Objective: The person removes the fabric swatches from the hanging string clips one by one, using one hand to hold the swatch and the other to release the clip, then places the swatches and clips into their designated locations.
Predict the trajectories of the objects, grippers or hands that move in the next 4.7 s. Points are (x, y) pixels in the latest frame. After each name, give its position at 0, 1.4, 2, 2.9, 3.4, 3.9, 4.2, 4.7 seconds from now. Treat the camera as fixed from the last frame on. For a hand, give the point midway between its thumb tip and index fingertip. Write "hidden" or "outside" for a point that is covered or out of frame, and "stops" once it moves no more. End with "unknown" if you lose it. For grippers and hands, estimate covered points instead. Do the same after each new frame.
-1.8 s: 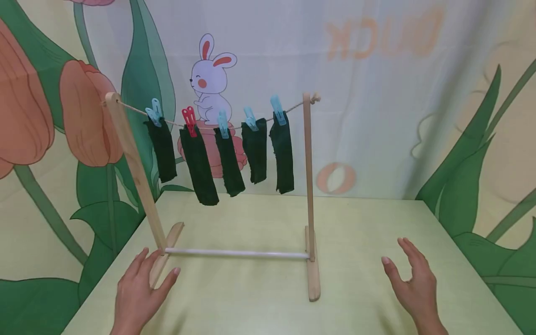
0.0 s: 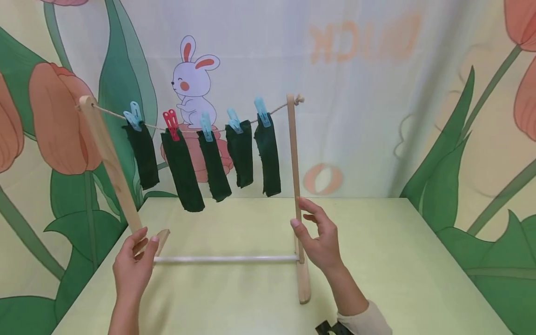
dark green fabric swatch: (144, 156) (144, 156) (144, 156) (144, 154) (139, 161) (138, 167) (139, 168) (140, 163)
left hand: (161, 227) (157, 193) (159, 187) (156, 178) (151, 186) (150, 192) stops
right hand: (295, 208) (227, 171) (201, 172) (161, 149) (147, 127) (144, 122) (140, 127) (146, 124)

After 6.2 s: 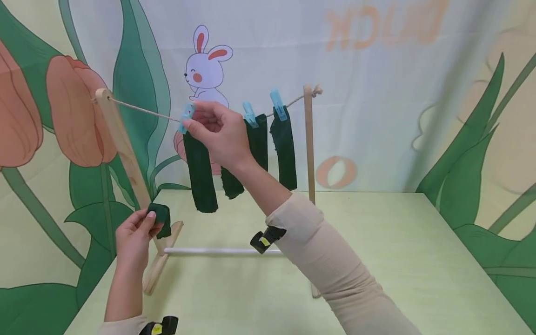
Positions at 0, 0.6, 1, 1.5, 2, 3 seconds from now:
dark green fabric swatch: (161, 219) (167, 230) (171, 236) (172, 246) (167, 261) (163, 279)
light blue clothespin: (186, 119) (227, 151) (250, 169) (271, 191) (289, 213) (318, 236)
left hand: (166, 207) (171, 220) (175, 226) (174, 239) (170, 257) (157, 286)
right hand: (197, 119) (235, 148) (257, 162) (277, 182) (294, 203) (323, 232)

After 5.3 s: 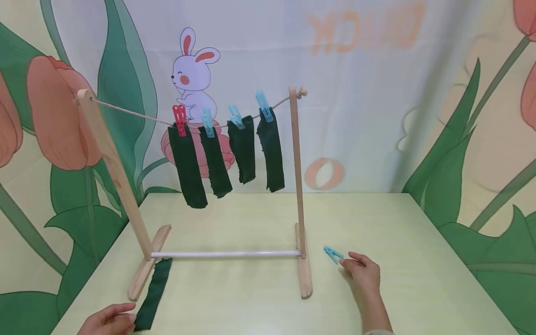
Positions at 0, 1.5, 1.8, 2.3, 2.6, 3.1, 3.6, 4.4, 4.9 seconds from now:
left hand: (147, 300) (183, 242) (190, 236) (189, 223) (189, 215) (192, 198) (189, 185) (199, 195) (196, 200)
right hand: (338, 248) (318, 216) (303, 211) (286, 190) (276, 177) (247, 168) (224, 155) (198, 134) (189, 119)

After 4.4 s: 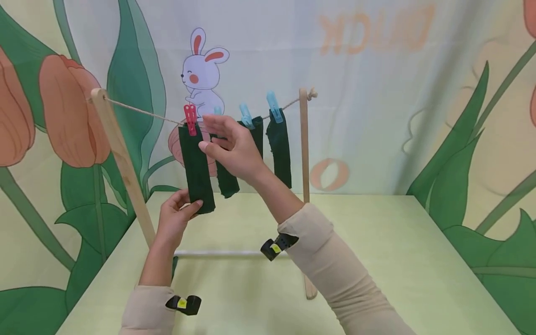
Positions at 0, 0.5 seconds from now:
right hand: (209, 134) (200, 119)

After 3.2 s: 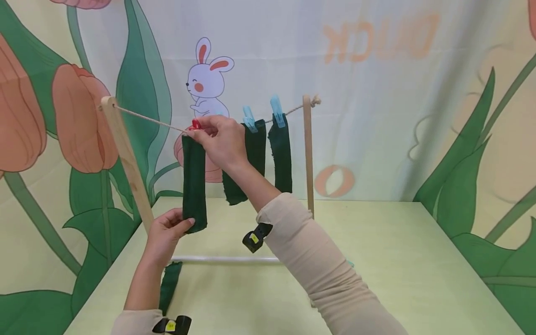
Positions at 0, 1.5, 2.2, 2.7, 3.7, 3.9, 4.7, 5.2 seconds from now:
long dark green fabric swatch: (194, 184) (199, 251) (201, 254) (195, 276) (187, 296) (188, 296) (186, 302) (188, 303)
red clothespin: (196, 125) (231, 145) (260, 189) (284, 223) (331, 252) (342, 256) (369, 266) (371, 271)
left hand: (201, 211) (206, 242) (205, 248) (196, 274) (185, 297) (187, 295) (180, 313) (184, 314)
right hand: (199, 128) (234, 148) (263, 188) (285, 217) (332, 242) (342, 243) (365, 260) (367, 267)

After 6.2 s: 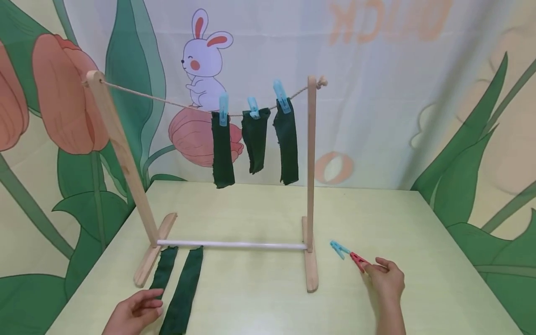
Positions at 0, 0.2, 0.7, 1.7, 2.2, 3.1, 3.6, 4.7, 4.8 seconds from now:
left hand: (171, 291) (174, 285) (188, 264) (206, 234) (212, 218) (217, 192) (221, 181) (226, 180) (226, 180)
right hand: (363, 254) (363, 253) (354, 237) (323, 208) (303, 194) (276, 167) (260, 154) (232, 118) (232, 113)

